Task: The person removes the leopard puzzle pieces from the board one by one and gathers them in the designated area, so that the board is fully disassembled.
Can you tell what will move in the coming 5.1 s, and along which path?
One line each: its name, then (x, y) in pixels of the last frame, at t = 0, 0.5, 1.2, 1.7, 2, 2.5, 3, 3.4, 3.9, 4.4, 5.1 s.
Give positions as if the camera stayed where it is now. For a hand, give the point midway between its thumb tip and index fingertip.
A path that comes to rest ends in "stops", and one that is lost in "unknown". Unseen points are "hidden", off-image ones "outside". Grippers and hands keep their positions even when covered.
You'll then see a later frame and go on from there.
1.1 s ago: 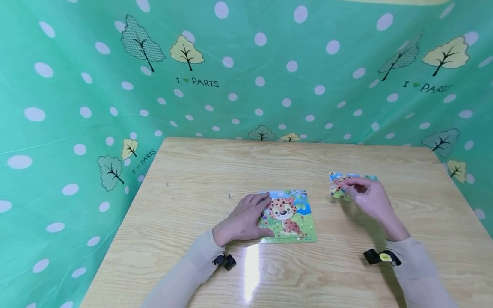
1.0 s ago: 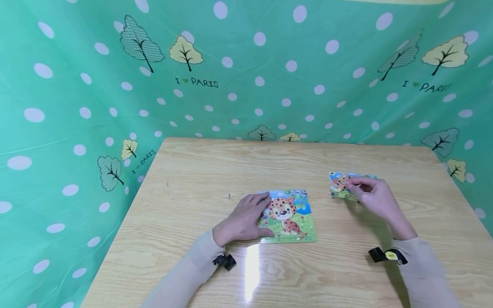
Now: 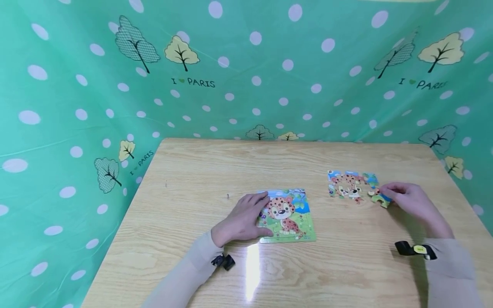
right hand: (382, 188) (380, 187) (383, 192) (385, 192) (388, 186) (361, 180) (330, 191) (306, 204) (291, 213) (276, 217) (268, 230)

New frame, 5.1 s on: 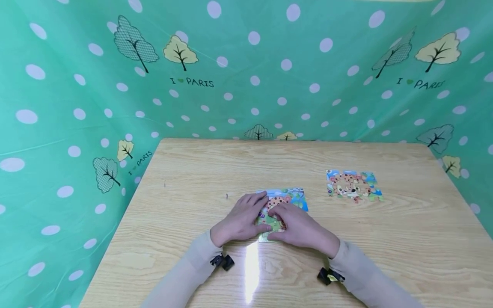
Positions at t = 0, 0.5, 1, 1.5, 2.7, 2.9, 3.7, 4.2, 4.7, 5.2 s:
green grass puzzle corner piece: (268, 223) (268, 226) (270, 225) (272, 226) (274, 227) (274, 226) (278, 212) (293, 209) (311, 208) (321, 208)
right hand: (266, 229) (266, 228) (265, 227) (266, 227) (275, 220) (275, 219) (280, 204) (291, 199) (308, 200) (322, 200)

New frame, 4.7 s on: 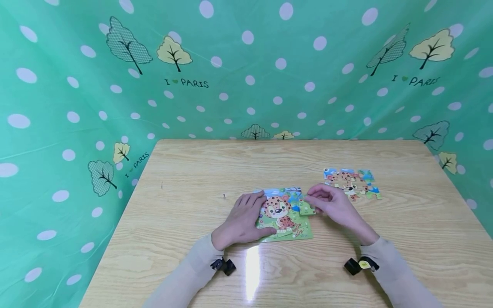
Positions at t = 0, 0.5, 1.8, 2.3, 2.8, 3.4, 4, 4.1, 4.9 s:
green grass puzzle corner piece: (307, 207) (318, 207) (334, 209) stops
right hand: (305, 199) (319, 199) (335, 202) (322, 205) (291, 218) (281, 225) (278, 230) (279, 230) (286, 220)

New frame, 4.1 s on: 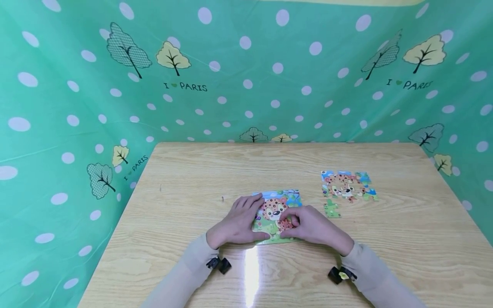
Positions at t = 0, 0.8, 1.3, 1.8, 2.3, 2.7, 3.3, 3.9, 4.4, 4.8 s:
leopard body puzzle piece: (284, 227) (283, 225) (294, 220) (318, 210) (335, 209) (347, 209) (352, 209) stops
right hand: (277, 232) (284, 221) (296, 214) (319, 203) (335, 201) (348, 202) (354, 202) (348, 202) (331, 205) (318, 208)

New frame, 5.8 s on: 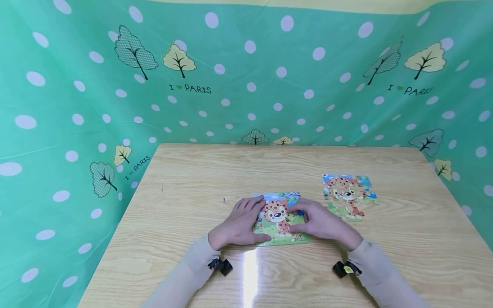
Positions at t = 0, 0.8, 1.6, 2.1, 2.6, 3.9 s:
green puzzle corner piece with leopard tail: (298, 223) (297, 223) (302, 221) (315, 215) (338, 211) (377, 214)
right hand: (285, 223) (287, 228) (292, 223) (306, 219) (329, 215) (370, 216)

